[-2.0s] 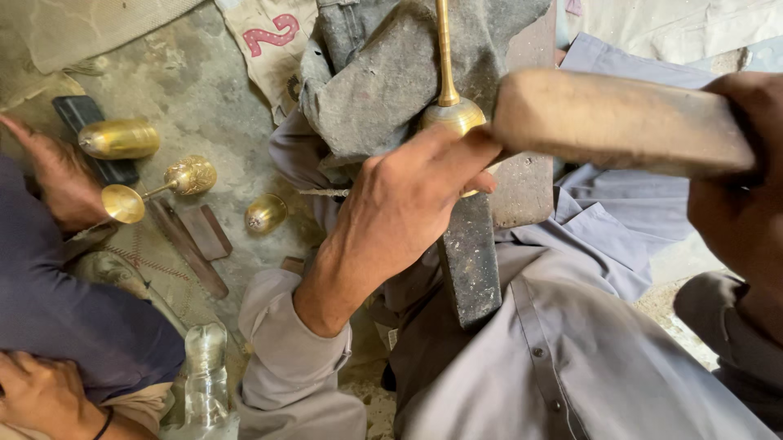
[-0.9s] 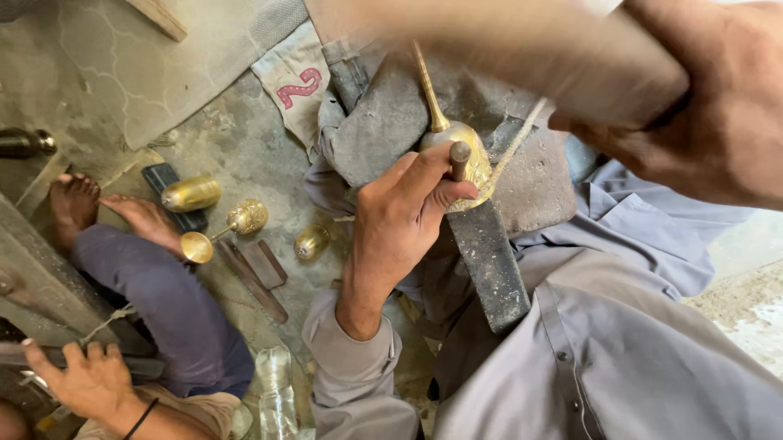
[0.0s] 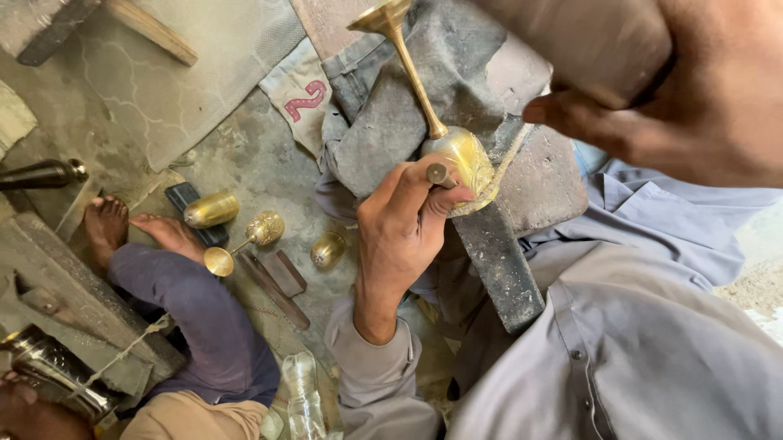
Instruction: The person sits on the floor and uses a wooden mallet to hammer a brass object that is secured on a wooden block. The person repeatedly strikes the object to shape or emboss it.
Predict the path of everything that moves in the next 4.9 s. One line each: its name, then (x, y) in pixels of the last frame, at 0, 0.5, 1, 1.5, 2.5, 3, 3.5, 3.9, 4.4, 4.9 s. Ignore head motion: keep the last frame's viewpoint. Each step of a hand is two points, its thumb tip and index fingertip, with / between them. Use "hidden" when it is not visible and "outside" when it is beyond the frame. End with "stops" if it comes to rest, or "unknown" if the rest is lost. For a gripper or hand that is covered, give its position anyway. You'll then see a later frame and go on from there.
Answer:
wooden mallet stick: (599, 43) (544, 65) (500, 82) (565, 53) (634, 31) (511, 49) (614, 28) (501, 79) (567, 35) (457, 106)
small metal chisel: (442, 178) (446, 176) (433, 177) (435, 180) (403, 183) (396, 172) (402, 184) (409, 186) (393, 187) (412, 186)
left hand: (460, 187)/(439, 167) (471, 188)/(449, 162) (467, 185)/(443, 174) (449, 184)/(425, 178) (421, 191)/(401, 165) (421, 200)/(405, 174) (408, 196)/(395, 163) (423, 203)/(406, 175) (407, 197)/(393, 171) (430, 201)/(416, 193)

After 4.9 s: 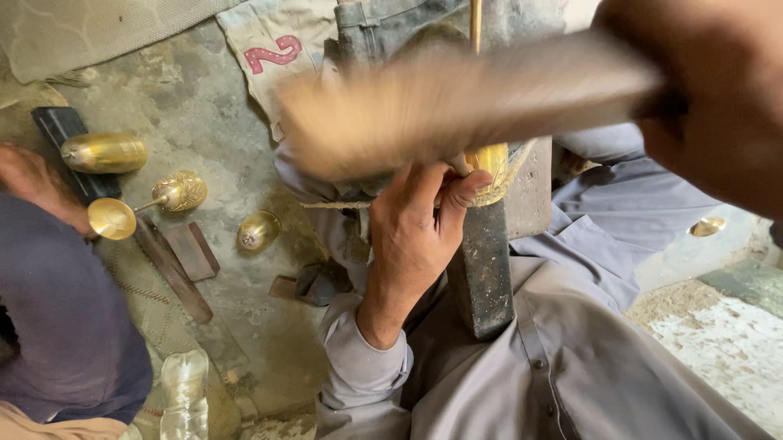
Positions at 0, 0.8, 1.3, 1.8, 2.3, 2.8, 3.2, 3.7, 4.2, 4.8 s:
wooden mallet stick: (563, 86) (466, 113) (506, 113) (499, 100) (504, 98) (461, 52) (549, 64) (445, 76) (522, 69) (501, 72)
small metal chisel: (461, 165) (432, 174) (431, 174) (430, 174) (440, 175) (413, 162) (433, 179) (408, 195) (426, 166) (425, 177)
left hand: (486, 184)/(457, 175) (455, 178)/(440, 173) (462, 182)/(450, 168) (460, 176)/(443, 178) (467, 181)/(452, 173) (452, 175)/(431, 176) (454, 180)/(442, 176) (441, 176)/(428, 186) (456, 182)/(437, 183) (450, 177)/(434, 170)
right hand: (621, 77)/(578, 36) (563, 100)/(502, 31) (593, 100)/(522, 25) (571, 78)/(512, 33) (567, 70)/(508, 15) (573, 54)/outside outside (549, 90)/outside outside (622, 30)/outside

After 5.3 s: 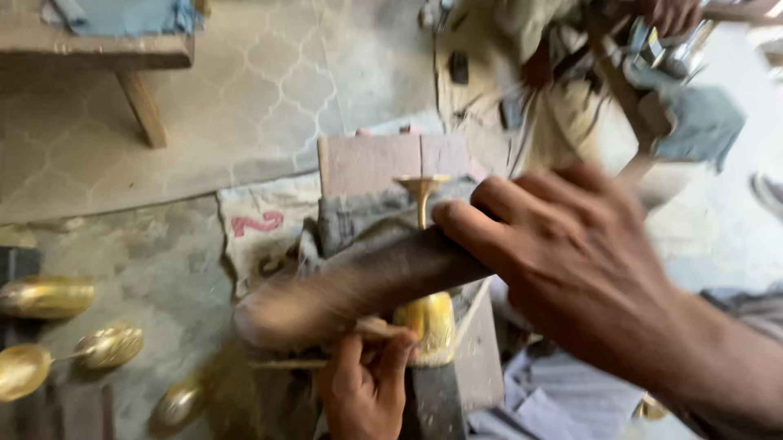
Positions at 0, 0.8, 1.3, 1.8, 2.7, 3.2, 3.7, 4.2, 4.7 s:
wooden mallet stick: (447, 254) (449, 262) (598, 260) (612, 354) (591, 336) (639, 274) (570, 230) (607, 235) (576, 235)
small metal chisel: (383, 330) (385, 340) (347, 371) outside (347, 320) (422, 302) (437, 288) (434, 287) (428, 279)
left hand: (409, 329)/(397, 331) (413, 343)/(402, 346) (371, 371)/(360, 367) outside (315, 377)/(285, 341) (453, 309)/(426, 283) (460, 297)/(434, 274) (462, 298)/(428, 280) (455, 299)/(429, 296)
right hand: (496, 238)/(451, 210) (489, 240)/(460, 214) (588, 301)/(608, 267) (596, 374)/(610, 353) (580, 370)/(591, 354) (620, 313)/(645, 259) (607, 231)/(557, 184) (588, 240)/(549, 190) (602, 248)/(559, 197)

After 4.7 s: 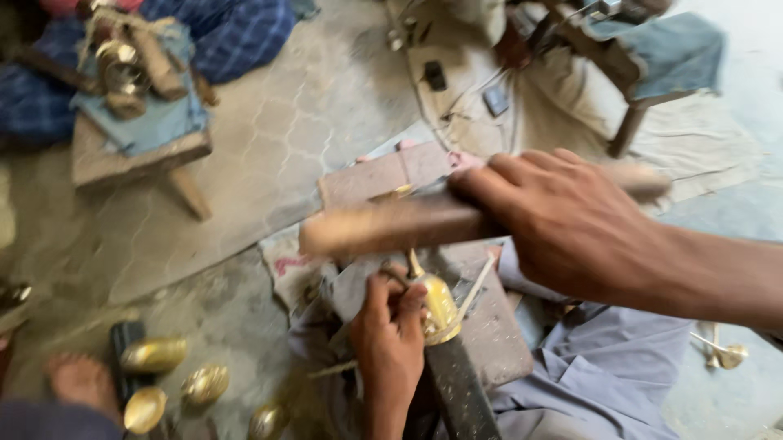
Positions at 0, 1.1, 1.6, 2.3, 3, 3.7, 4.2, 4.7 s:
wooden mallet stick: (483, 211) (524, 232) (558, 223) (501, 259) (544, 248) (586, 245) (522, 232) (545, 224)
small metal chisel: (398, 279) hidden hidden hidden hidden (415, 278) (425, 289) (429, 286)
left hand: (421, 289)/(405, 292) (418, 294)/(398, 280) (415, 304)/(401, 296) (431, 310)/(420, 316) (437, 312)/(423, 315) (435, 293)/(418, 268) (444, 301)/(428, 281) (447, 299)/(430, 274)
right hand: (508, 215)/(459, 186) (493, 241)/(480, 202) (519, 236)/(483, 192) (518, 256)/(472, 219) (534, 242)/(497, 212) (591, 281)/(594, 244) (541, 244)/(537, 227) (545, 231)/(541, 208)

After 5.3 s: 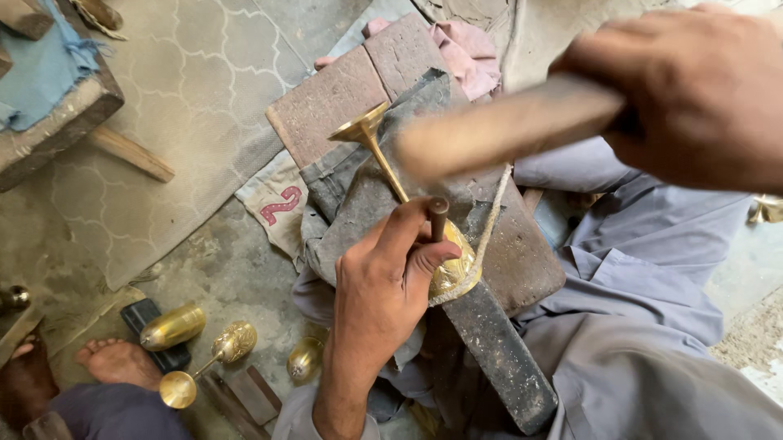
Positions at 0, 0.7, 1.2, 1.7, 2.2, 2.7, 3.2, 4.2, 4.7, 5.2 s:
wooden mallet stick: (575, 108) (599, 131) (601, 152) (600, 186) (601, 237) (561, 170) (441, 161) (593, 204) (578, 264) (618, 136)
small metal chisel: (438, 222) (450, 238) (457, 247) (412, 253) (367, 260) (382, 251) (388, 263) (468, 237) (509, 224) (429, 218)
left hand: (455, 244)/(434, 205) (459, 255)/(450, 211) (440, 260)/(457, 225) (445, 265)/(461, 233) (405, 249)/(387, 227) (415, 247)/(383, 246) (422, 243)/(394, 254) (467, 229)/(486, 195) (469, 240)/(491, 223) (464, 228)/(435, 199)
right hand: (599, 118)/(579, 78) (608, 135)/(584, 105) (576, 141)/(577, 107) (599, 192)/(590, 130) (596, 240)/(592, 190) (542, 217)/(551, 153) (505, 150)/(463, 96) (612, 222)/(614, 171) (586, 282)/(594, 238) (608, 173)/(621, 122)

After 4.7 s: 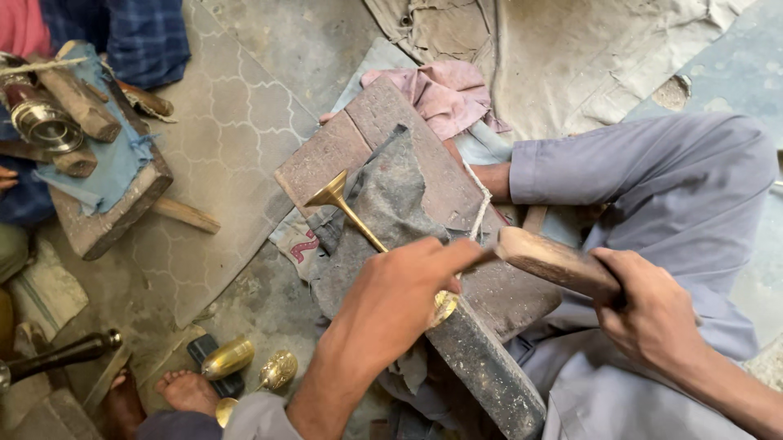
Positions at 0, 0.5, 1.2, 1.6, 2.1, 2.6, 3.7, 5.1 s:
wooden mallet stick: (587, 276) (587, 157) (487, 185) (627, 167) (672, 207) (565, 159) (530, 201) (342, 158)
small metal chisel: (478, 260) (394, 267) (394, 276) (402, 253) (481, 258) (414, 256) hidden (339, 272)
left hand: (441, 279)/(460, 261) (425, 274)/(399, 248) (417, 277)/(393, 277) (424, 270)/(404, 238) (436, 279)/(452, 260) (417, 284)/(406, 246) (378, 288)/(353, 279) (361, 274)/(357, 273)
right hand: (598, 294)/(602, 248) (582, 196)/(589, 142) (511, 187)/(484, 141) (597, 215)/(618, 167) (607, 250)/(628, 216) (548, 202)/(539, 148) (583, 185)/(517, 149) (335, 157)/(325, 142)

